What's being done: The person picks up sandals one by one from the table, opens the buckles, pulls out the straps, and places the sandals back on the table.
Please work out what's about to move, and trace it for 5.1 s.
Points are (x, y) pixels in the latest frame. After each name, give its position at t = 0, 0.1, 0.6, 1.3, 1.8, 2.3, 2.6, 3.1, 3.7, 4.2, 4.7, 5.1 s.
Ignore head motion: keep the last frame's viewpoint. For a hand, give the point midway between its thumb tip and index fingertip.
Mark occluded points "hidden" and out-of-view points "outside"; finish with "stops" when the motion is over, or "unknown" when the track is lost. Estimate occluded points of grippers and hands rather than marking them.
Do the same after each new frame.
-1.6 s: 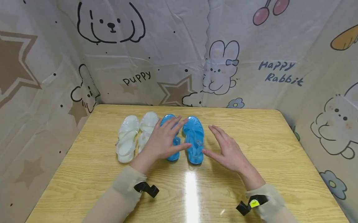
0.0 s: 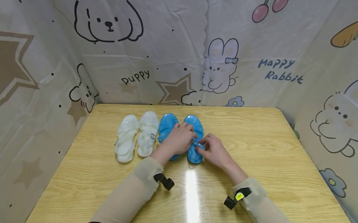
left hand: (195, 139) (196, 141) (199, 144) stops
right hand: (197, 145) (196, 145) (200, 145) (203, 146) (204, 145) (203, 146) (203, 145) (204, 145) (204, 144) stops

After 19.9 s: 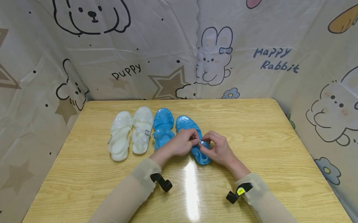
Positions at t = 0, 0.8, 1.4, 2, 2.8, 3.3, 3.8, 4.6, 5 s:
blue jelly sandal: (194, 140) (194, 139) (195, 140) (195, 140) (194, 140) (200, 137) (213, 131) (229, 127) (229, 126)
left hand: (197, 139) (197, 140) (194, 137) (195, 134) (192, 142) (196, 141) (207, 133) (221, 129) (221, 128)
right hand: (200, 142) (201, 143) (203, 143) (203, 141) (203, 140) (209, 136) (223, 131) (238, 127) (238, 128)

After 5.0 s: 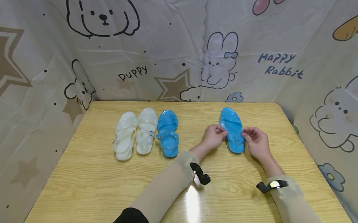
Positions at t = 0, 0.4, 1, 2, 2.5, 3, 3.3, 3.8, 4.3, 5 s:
blue jelly sandal: (168, 133) (168, 133) (168, 133) (169, 133) (169, 134) (175, 135) (180, 136) (186, 139) stops
left hand: (224, 131) (220, 125) (191, 122) (163, 129) (164, 132) (170, 132) (176, 134) (181, 138) (181, 141) (178, 143)
right hand: (241, 131) (241, 129) (217, 129) (177, 133) (177, 135) (182, 135) (188, 138) (194, 140) (180, 140) (181, 144)

